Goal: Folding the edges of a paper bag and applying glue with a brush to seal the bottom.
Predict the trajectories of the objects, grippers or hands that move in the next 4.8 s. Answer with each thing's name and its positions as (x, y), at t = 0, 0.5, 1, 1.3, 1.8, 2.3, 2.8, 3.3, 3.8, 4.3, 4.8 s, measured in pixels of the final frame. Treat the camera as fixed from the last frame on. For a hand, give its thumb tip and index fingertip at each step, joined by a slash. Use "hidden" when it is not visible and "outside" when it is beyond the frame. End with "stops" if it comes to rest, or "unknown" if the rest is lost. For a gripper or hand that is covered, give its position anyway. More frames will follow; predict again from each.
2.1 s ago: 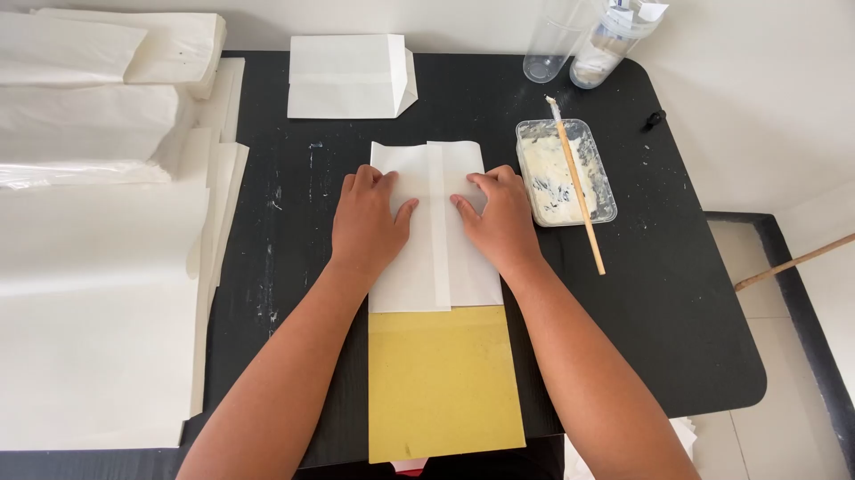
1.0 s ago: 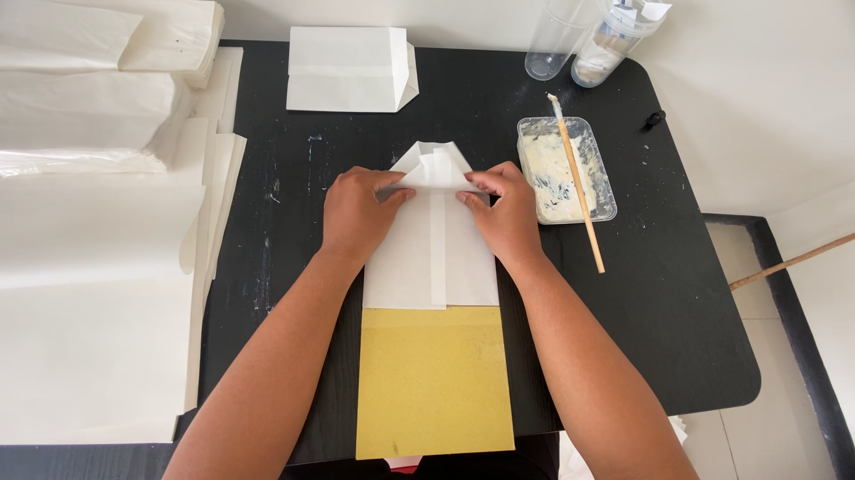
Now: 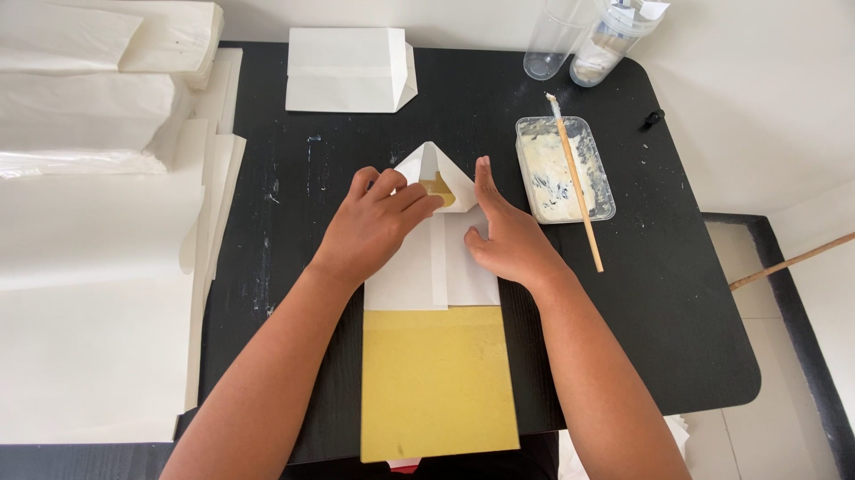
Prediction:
left hand: (420, 216)/(430, 208) (439, 225)/(446, 212) (463, 218)/(447, 216) (459, 218)/(453, 216) (456, 234)/(435, 236) (422, 196)/(414, 178) (425, 225)/(423, 188) (423, 249)/(431, 234) (419, 262)/(433, 243) (434, 283)/(438, 254) (410, 272)/(426, 262)
right hand: (474, 241)/(478, 163) (471, 243)/(481, 165) (464, 230)/(484, 163) (462, 228)/(490, 166) (458, 195)/(452, 176) (455, 203)/(451, 177) (453, 215)/(449, 181) (449, 216)/(448, 181) (444, 220)/(443, 187) (435, 235)/(443, 188) (430, 249)/(443, 189)

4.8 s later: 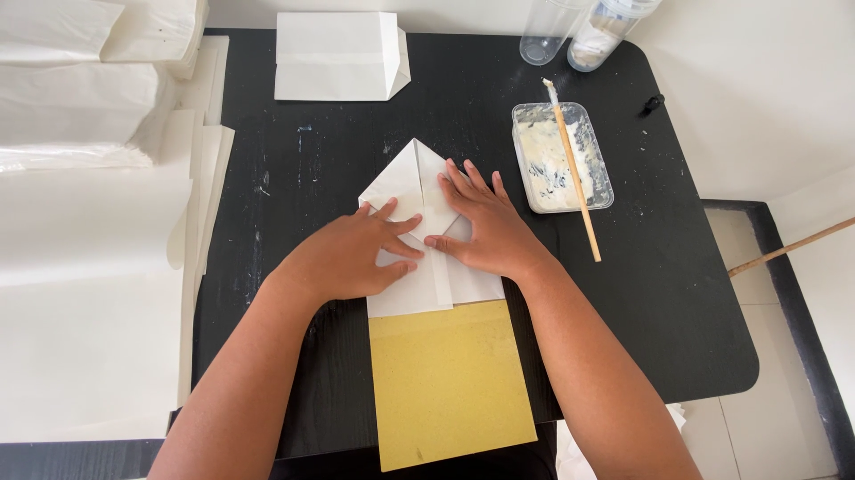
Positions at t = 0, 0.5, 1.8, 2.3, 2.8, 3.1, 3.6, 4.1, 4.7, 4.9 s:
white paper bag with yellow cardboard insert: (432, 256) (427, 258) (433, 256) (432, 250) (437, 318) (414, 379) (431, 338) (439, 250) stops
left hand: (404, 264)/(420, 254) (437, 223)/(428, 168) (441, 250)/(421, 170) (434, 453)/(440, 395) (424, 475)/(431, 414) (355, 369)/(366, 336) (319, 341)/(335, 307) outside/(456, 406) (452, 198)/(443, 151) (462, 201)/(448, 143)
right hand: (424, 241)/(437, 178) (422, 248)/(438, 178) (434, 223)/(450, 174) (438, 221)/(451, 171) (440, 276)/(449, 216) (430, 342)/(447, 271) (437, 299)/(447, 233) (439, 217)/(456, 170) (434, 233)/(457, 170) (433, 233)/(457, 170)

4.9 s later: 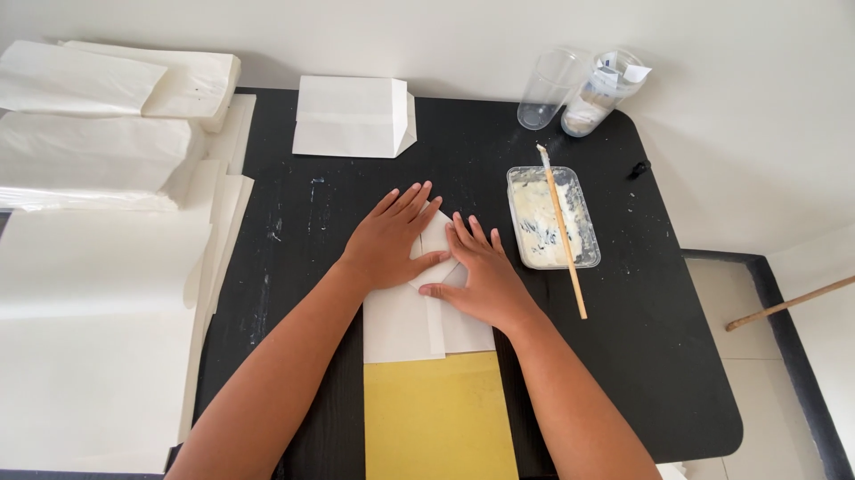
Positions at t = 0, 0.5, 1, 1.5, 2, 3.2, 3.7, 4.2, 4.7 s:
left hand: (449, 259)/(439, 204) (440, 269)/(439, 220) (390, 279)/(416, 260) (396, 278)/(417, 264) (410, 295)/(425, 273) (424, 273)/(419, 252) (416, 297)/(424, 282) (424, 285)/(431, 280) (420, 266)/(418, 263)
right hand: (420, 289)/(446, 230) (419, 290)/(447, 230) (446, 290)/(424, 273) (433, 292)/(425, 292) (426, 278)/(422, 281) (452, 242)/(463, 242) (441, 270)/(439, 282) (442, 288)/(435, 283) (439, 264)/(436, 273)

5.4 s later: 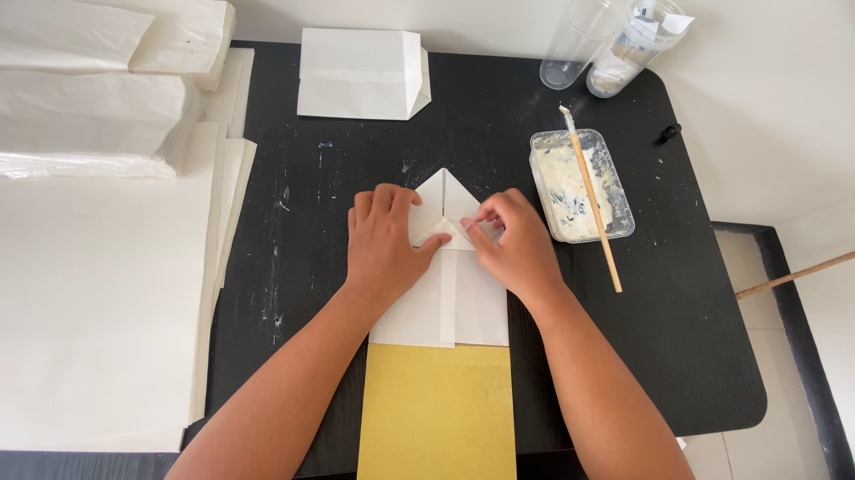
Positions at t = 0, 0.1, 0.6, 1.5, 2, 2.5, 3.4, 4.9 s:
white paper bag with yellow cardboard insert: (440, 280) (440, 279) (439, 292) (443, 272) (436, 270) (443, 266) (449, 263) (437, 319)
left hand: (442, 238)/(417, 208) (442, 237)/(412, 200) (448, 246)/(416, 193) (439, 238)/(407, 174) (425, 222)/(395, 163) (427, 223)/(388, 158) (434, 231)/(399, 153) (419, 226)/(415, 225)
right hand: (468, 228)/(477, 223) (476, 221)/(492, 218) (475, 218)/(497, 229) (461, 220)/(495, 192) (451, 231)/(478, 197) (464, 219)/(492, 181) (475, 213)/(509, 170) (431, 255)/(466, 188)

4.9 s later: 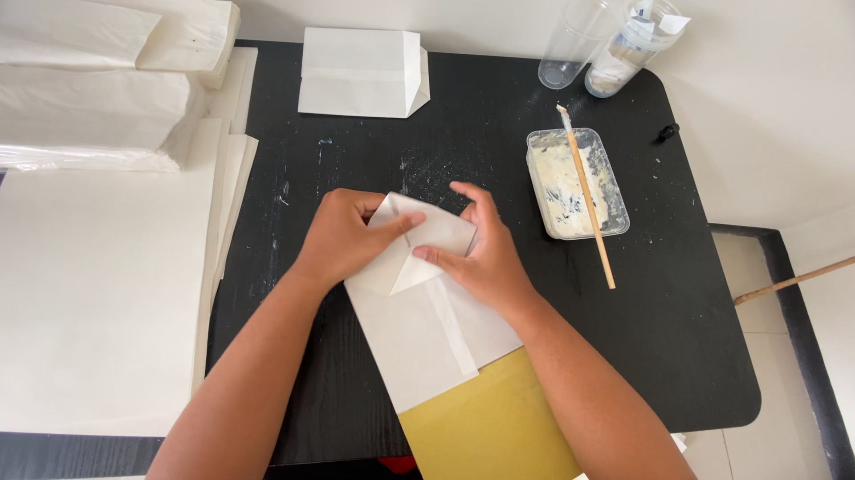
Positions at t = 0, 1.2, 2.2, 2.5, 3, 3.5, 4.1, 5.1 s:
white paper bag with yellow cardboard insert: (430, 312) (441, 297) (448, 286) (447, 290) (437, 291) (430, 298) (456, 272) (445, 254)
left hand: (413, 221)/(409, 220) (430, 227)/(438, 224) (438, 234)/(406, 161) (435, 240)/(417, 170) (412, 209)/(413, 203) (411, 211)/(411, 205) (421, 212)/(413, 184) (419, 225)/(424, 218)
right hand: (425, 249)/(460, 184) (435, 233)/(472, 180) (447, 217)/(477, 181) (442, 224)/(477, 182) (436, 229)/(470, 182) (427, 237)/(460, 187) (455, 209)/(490, 176) (502, 199)/(502, 192)

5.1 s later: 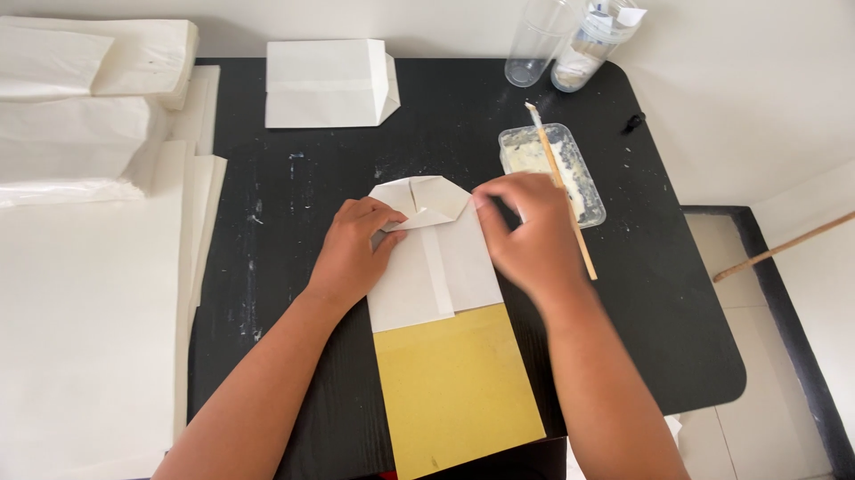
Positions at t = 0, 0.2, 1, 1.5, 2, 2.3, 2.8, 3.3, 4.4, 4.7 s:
white paper bag with yellow cardboard insert: (429, 259) (433, 256) (415, 245) stops
wooden-handled glue brush: (557, 179) (557, 179) (542, 189) (630, 181) (636, 130) (640, 119) (624, 119) (612, 122) (612, 120) (600, 115)
clear plastic tub of glue: (549, 168) (549, 168) (529, 178) (524, 166) stops
left hand: (400, 233)/(404, 225) (394, 229)/(398, 220) (396, 227)/(392, 208) stops
right hand: (480, 200)/(479, 192) (579, 168)/(598, 150) (529, 199)/(523, 174) (585, 158)/(582, 164) (550, 163)/(554, 156) (550, 160)/(556, 161) (564, 154)/(564, 158) (569, 153)/(563, 159) (530, 162)/(538, 166) (528, 166)/(532, 170)

